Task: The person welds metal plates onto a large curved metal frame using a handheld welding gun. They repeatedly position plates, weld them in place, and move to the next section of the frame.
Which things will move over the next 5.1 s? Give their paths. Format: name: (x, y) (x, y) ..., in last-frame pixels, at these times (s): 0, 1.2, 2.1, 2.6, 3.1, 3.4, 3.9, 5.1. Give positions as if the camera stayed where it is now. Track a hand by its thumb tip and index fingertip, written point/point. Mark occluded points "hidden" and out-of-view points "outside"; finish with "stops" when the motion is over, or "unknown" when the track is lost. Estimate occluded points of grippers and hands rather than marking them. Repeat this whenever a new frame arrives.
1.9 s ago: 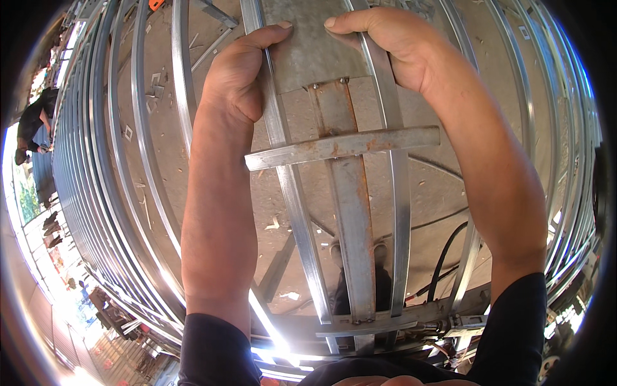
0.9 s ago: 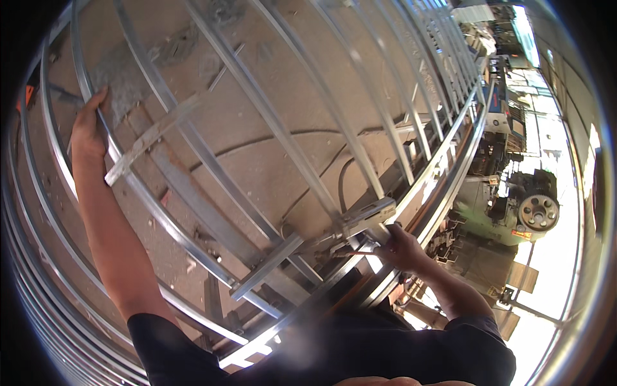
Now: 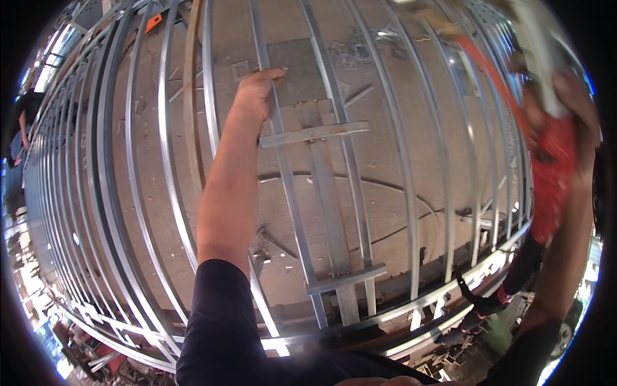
welding gun with red taped handle: (545, 87) (359, 79) (356, 79) (358, 82) (410, 106) (392, 138) stops
left hand: (287, 67)/(288, 66) (292, 66)/(297, 67) (294, 66)/(298, 67) (293, 66)/(296, 67) (286, 56)/(289, 63) (277, 49)/(289, 55) (274, 52)/(285, 59) (271, 41)/(293, 51)
right hand: (548, 94)/(516, 87) (352, 79)/(344, 82) (345, 81)/(346, 80) (348, 84)/(350, 83) (407, 103)/(391, 105) (397, 128)/(379, 143) (391, 129)/(373, 147) (390, 135)/(377, 152)

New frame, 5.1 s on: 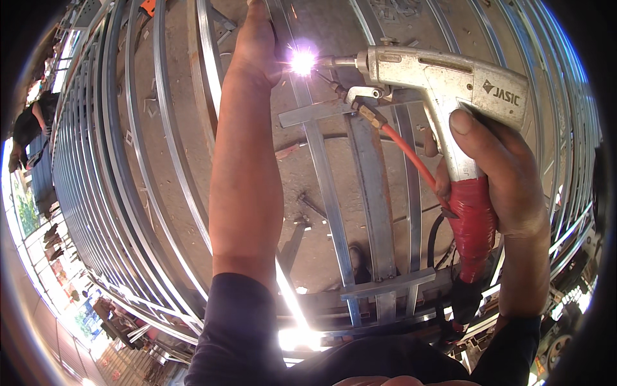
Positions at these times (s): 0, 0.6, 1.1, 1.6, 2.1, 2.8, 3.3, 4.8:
welding gun with red taped handle: (453, 125) hidden outside outside outside (362, 4) (358, 7) (409, 135)
left hand: outside/(302, 3) (320, 4)/(323, 13) (328, 9)/(323, 15) (332, 6)/(335, 8) (338, 0)/(338, 2) (336, 0)/(340, 3) outside/(340, 2) (347, 14)/(348, 10)

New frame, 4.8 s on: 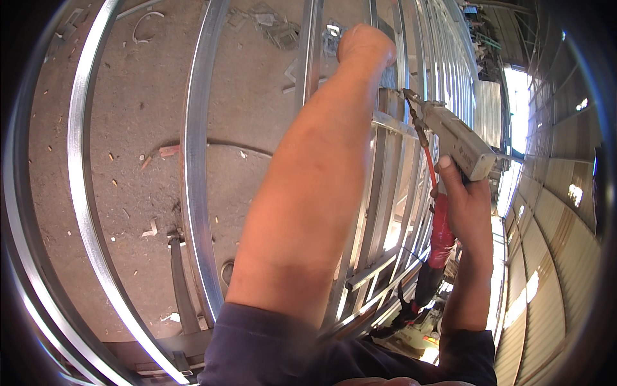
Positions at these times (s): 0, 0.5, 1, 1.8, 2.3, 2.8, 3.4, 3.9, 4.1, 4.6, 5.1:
welding gun with red taped handle: (451, 159) (453, 158) (453, 158) (482, 176) (454, 266) (454, 281) (406, 363) outside outside hidden hidden
metal spacer jig with two crossbars: (384, 198) (384, 198) (384, 198) (384, 198) (384, 198) (371, 219) outside hidden hidden hidden hidden
left hand: (377, 57)/(371, 51) (383, 58)/(376, 52) (383, 55)/(377, 51) (374, 53)/(368, 51) (396, 37)/(349, 13) (374, 217)/(347, 203) outside unknown
right hand: (442, 158)/(446, 150) (442, 158)/(445, 153) (443, 159)/(447, 152) (481, 179)/(478, 173) (453, 278)/(449, 268) (450, 288)/(436, 282) (396, 363)/(390, 351) outside outside unknown

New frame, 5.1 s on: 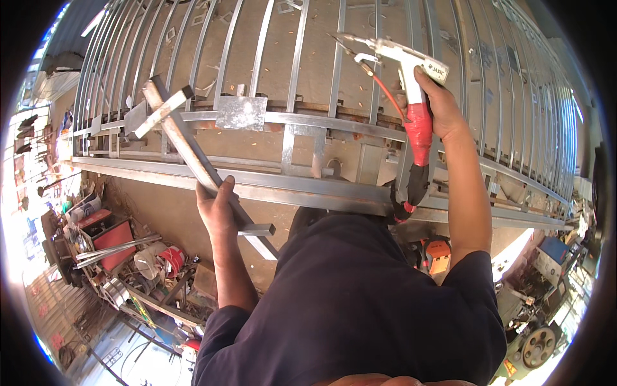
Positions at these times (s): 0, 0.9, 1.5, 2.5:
welding gun with red taped handle: (412, 79) (400, 95) stops
metal spacer jig with two crossbars: (204, 172) (199, 143) (166, 99) (258, 39)
square steel plate: (241, 113) (241, 113) (238, 111) (302, 104)
left hand: (230, 179)/(217, 172) (221, 151)/(213, 151) (181, 96)/(178, 100) (266, 44)/(255, 42)
right hand: (417, 73)/(402, 83) (402, 96)/(402, 103) (250, 119)/(247, 96) (316, 107)/(322, 109)

